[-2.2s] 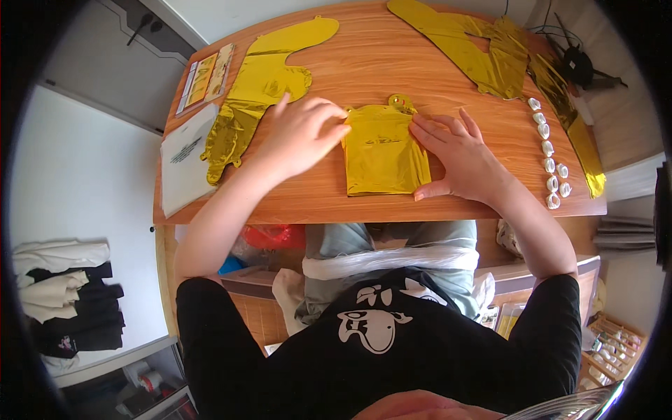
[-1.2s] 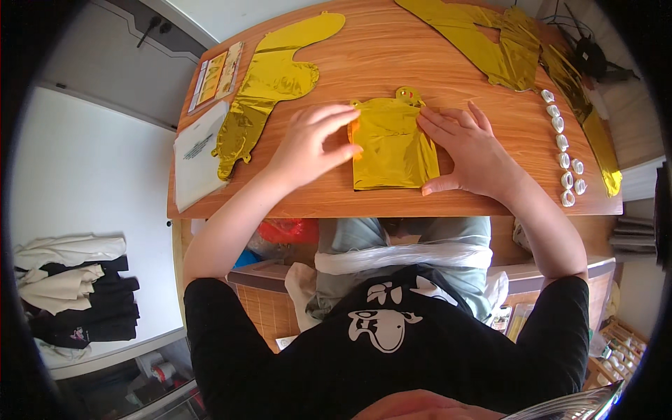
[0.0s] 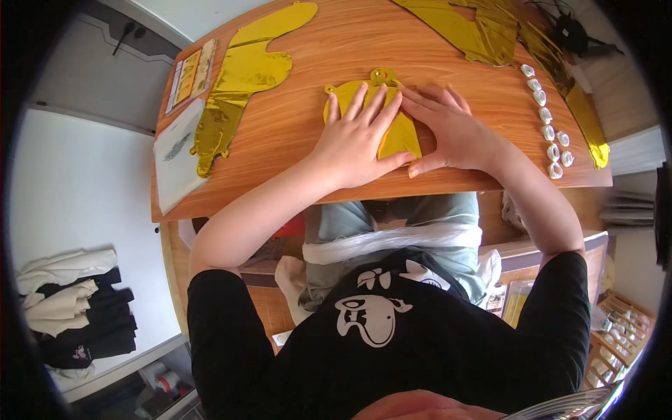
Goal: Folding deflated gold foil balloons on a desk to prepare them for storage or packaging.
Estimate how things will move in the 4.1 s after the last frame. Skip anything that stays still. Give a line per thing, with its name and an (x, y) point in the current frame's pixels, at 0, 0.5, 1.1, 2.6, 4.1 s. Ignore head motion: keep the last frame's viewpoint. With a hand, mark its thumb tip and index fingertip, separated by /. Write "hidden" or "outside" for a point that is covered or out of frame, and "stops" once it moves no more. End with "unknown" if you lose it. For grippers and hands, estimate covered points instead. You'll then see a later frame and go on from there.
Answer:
folded gold foil balloon: (372, 121) (373, 123) (373, 123) (390, 162) (396, 158)
left hand: (407, 159)/(397, 96) (407, 152)/(398, 98) (407, 152)/(396, 98) (366, 206)/(385, 180) (398, 135)/(413, 99)
right hand: (412, 170)/(401, 96) (449, 169)/(435, 154) (457, 180)/(432, 160) (443, 209)/(429, 198) (442, 120)/(434, 96)

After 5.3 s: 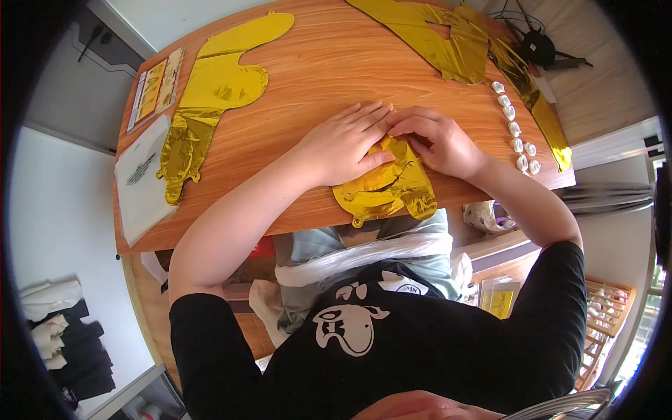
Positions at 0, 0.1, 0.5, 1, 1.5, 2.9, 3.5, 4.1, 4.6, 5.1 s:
folded gold foil balloon: (383, 176) (384, 176) (383, 177) (381, 177) (381, 178) (379, 180) (378, 180) (378, 178) (375, 180) (369, 173)
left hand: (389, 156)/(390, 114) (388, 156)/(389, 114) (386, 156)/(389, 115) (386, 157)/(389, 113) (384, 157)/(388, 115) (381, 158)/(395, 120) (383, 184)/(397, 116) (379, 198)/(398, 120) (382, 204)/(397, 118) (381, 143)/(395, 109)
right hand: (407, 143)/(397, 132) (408, 144)/(397, 135) (405, 141)/(393, 134) (410, 142)/(401, 135) (412, 144)/(407, 138) (424, 163)/(407, 149) (426, 177)/(410, 160) (420, 187)/(408, 175) (415, 180)/(408, 169) (388, 158)/(389, 151)

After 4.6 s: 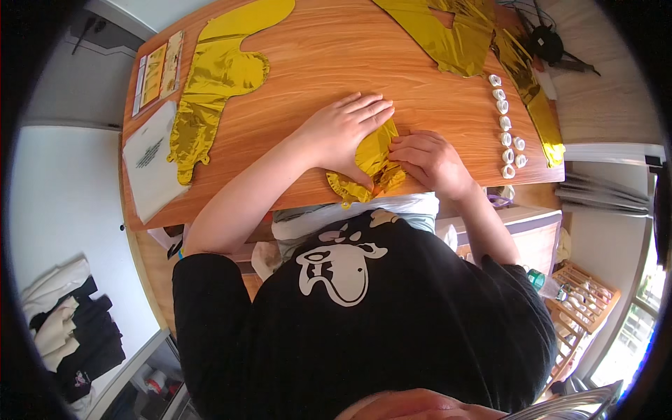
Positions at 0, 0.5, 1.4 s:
left hand: (372, 184)/(391, 107) (373, 133)/(389, 99) (367, 144)/(385, 111)
right hand: (403, 165)/(397, 155) (380, 144)/(381, 137) (386, 163)/(388, 149)

